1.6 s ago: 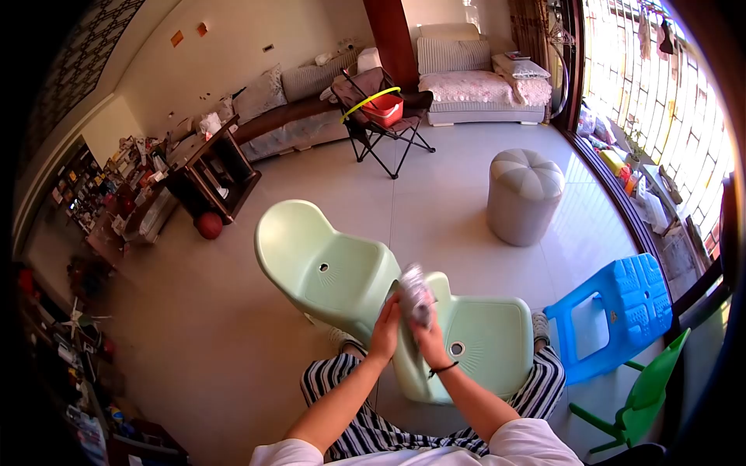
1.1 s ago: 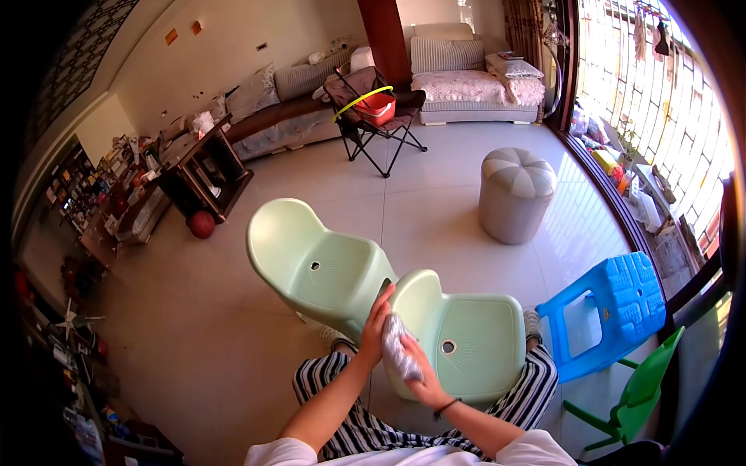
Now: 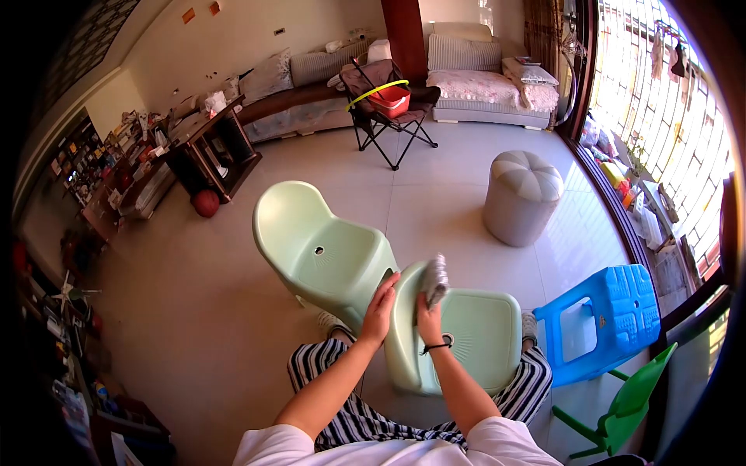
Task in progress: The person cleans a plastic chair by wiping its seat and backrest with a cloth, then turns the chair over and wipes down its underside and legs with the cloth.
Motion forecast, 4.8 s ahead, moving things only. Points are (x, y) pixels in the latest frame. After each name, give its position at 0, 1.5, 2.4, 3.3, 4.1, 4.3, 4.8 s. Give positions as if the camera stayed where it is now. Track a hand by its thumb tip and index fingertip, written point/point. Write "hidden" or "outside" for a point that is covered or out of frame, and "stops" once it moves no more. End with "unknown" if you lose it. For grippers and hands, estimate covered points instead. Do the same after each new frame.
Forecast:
grey cleaning cloth: (435, 281) (418, 348) (433, 332) (441, 261) (434, 369) (431, 363) (452, 340)
left hand: (390, 289)/(398, 277) (392, 304)/(389, 289) (391, 306)/(393, 292) (391, 308)/(393, 293) (396, 307)/(392, 291) (405, 314)/(394, 293) (427, 297)/(429, 283)
right hand: (419, 298)/(422, 286) (413, 373)/(412, 368) (415, 350)/(416, 343) (433, 275)/(437, 268) (427, 378)/(425, 374) (430, 368)/(430, 363) (429, 359)/(432, 342)

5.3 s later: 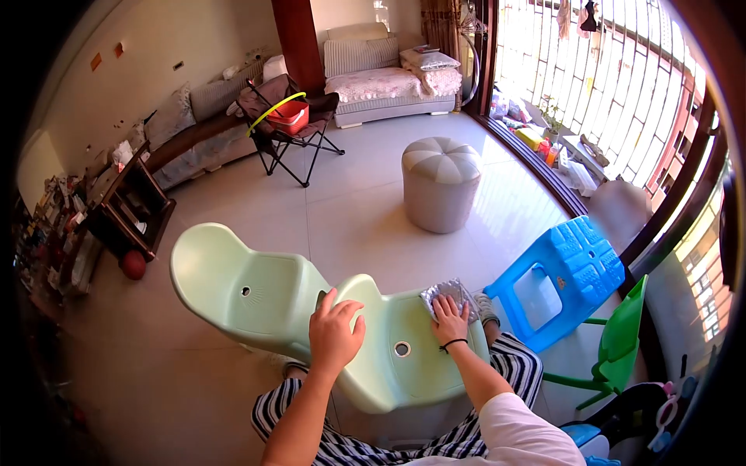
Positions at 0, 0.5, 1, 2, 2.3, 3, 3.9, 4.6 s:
grey cleaning cloth: (448, 299) (411, 360) (452, 306) (462, 333) (407, 354) (441, 370) (425, 374) (459, 356)
left hand: (361, 319)/(360, 307) (357, 317)/(358, 306) (342, 311)/(350, 297) (303, 302)/(303, 287) (299, 308)/(325, 286) (308, 312)/(324, 290) (291, 314)/(316, 290) (373, 339)/(371, 318)
right hand: (434, 319)/(436, 300) (398, 387)/(390, 366) (440, 328)/(441, 308) (448, 355)/(450, 335) (396, 378)/(389, 358) (429, 396)/(427, 376) (413, 398)/(409, 378) (443, 379)/(443, 359)

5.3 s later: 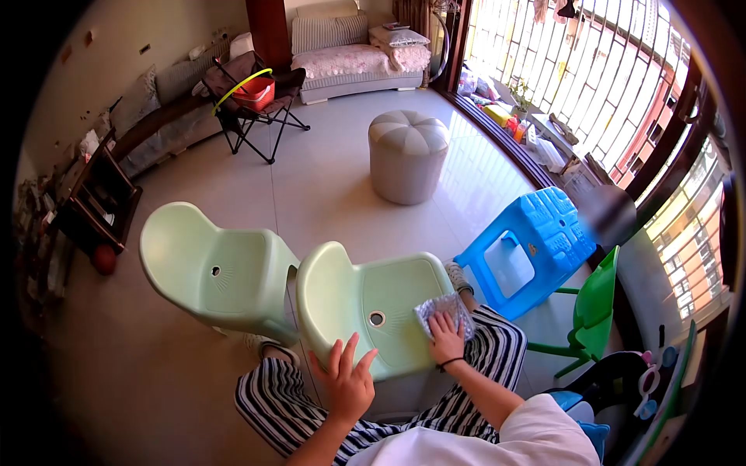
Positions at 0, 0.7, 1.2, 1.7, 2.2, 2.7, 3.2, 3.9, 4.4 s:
pale green plastic chair: (380, 315) (380, 314) (377, 315) (381, 314) (376, 323) (372, 347) (375, 328) (385, 312) (385, 320)
grey cleaning cloth: (444, 316) (443, 294) (395, 314) (423, 347) (458, 295) (465, 294) (466, 274) (326, 358) (330, 306)
left hand: (365, 369)/(371, 355) (364, 373)/(375, 360) (350, 352)/(352, 329) (320, 297)/(304, 268) (317, 335)/(300, 294) (322, 443)/(285, 392) (333, 434)/(302, 393) (340, 410)/(328, 382) (332, 368)/(328, 351)
right hand: (430, 339)/(430, 319) (431, 314)/(431, 296) (387, 338)/(380, 319) (413, 374)/(410, 354) (447, 309)/(452, 302) (461, 297)/(455, 297) (461, 288)/(456, 289) (345, 367)/(325, 346) (348, 326)/(334, 311)

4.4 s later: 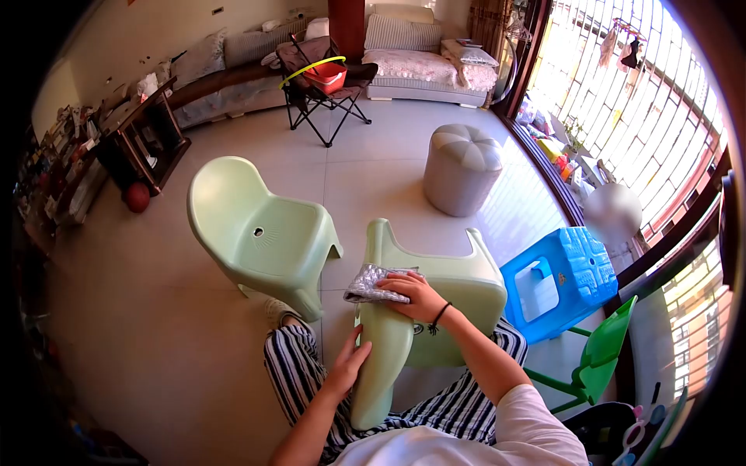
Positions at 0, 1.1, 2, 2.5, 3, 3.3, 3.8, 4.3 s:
pale green plastic chair: (417, 312) (406, 323) (389, 320) (396, 324) (390, 316) (401, 322) (389, 318) (391, 327)
grey cleaning cloth: (378, 284) (425, 296) (374, 254) (341, 336) (386, 233) (340, 335) (382, 238) (360, 272)
left hand: (367, 342)/(363, 327) (330, 333)/(332, 336) (311, 321)/(326, 323) (301, 318)/(319, 320) (309, 317)/(327, 324) stops
right hand: (389, 307)/(380, 289) (428, 303)/(435, 301) (365, 276)/(361, 263) (347, 361)/(330, 346) (377, 252)/(375, 242) (348, 359)/(332, 345) (375, 259)/(372, 252) (361, 289)/(353, 281)

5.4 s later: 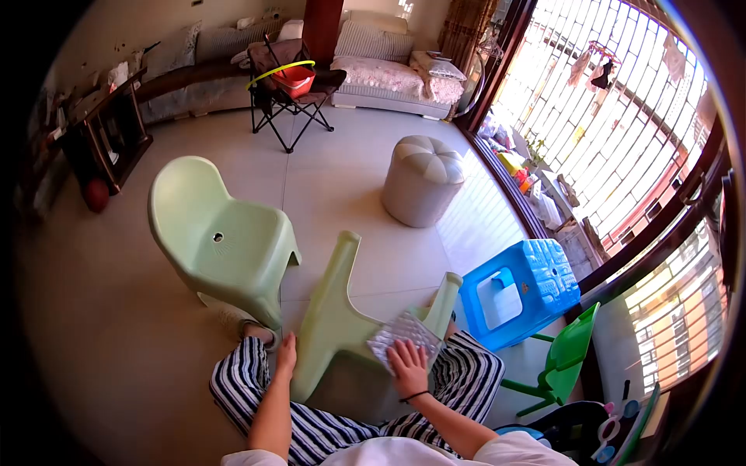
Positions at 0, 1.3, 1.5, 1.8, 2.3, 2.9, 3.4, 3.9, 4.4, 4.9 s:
grey cleaning cloth: (404, 341) (359, 327) (427, 353) (394, 336) (414, 345) (337, 329) (417, 347) (371, 335) (368, 334) (424, 342)
left hand: (291, 332)/(296, 337) (310, 349)/(294, 334) (321, 356)/(300, 329) (324, 357)/(305, 327) (326, 365)/(301, 330) stops
right hand: (396, 367)/(390, 348) (337, 355)/(329, 334) (405, 371)/(406, 347) (363, 356)/(363, 331) (391, 366)/(388, 344) (318, 354)/(307, 331) (399, 366)/(402, 338) (358, 357)/(347, 334) (348, 356)/(339, 334) (409, 359)/(407, 336)

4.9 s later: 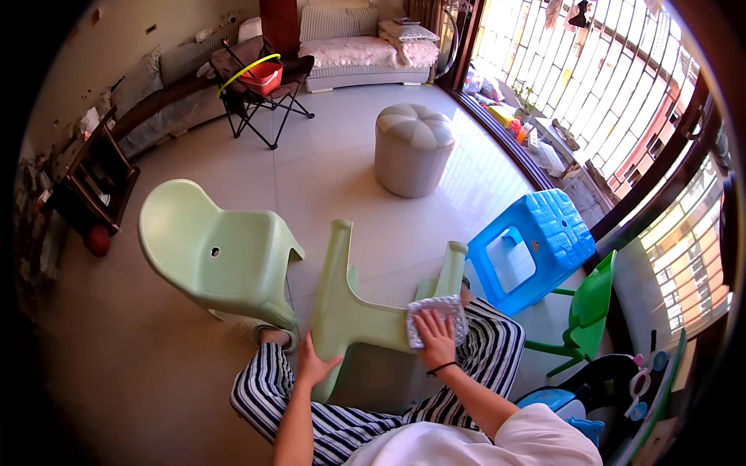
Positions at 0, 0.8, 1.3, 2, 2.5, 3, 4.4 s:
grey cleaning cloth: (436, 320) (432, 337) (452, 271) (455, 255) (448, 309) (455, 315) (457, 263)
right hand: (424, 340)/(417, 317) (416, 360)/(412, 335) (437, 289)/(441, 268) (441, 270)/(447, 251) (434, 325)/(440, 303) (438, 327)/(457, 314) (440, 280)/(445, 260)

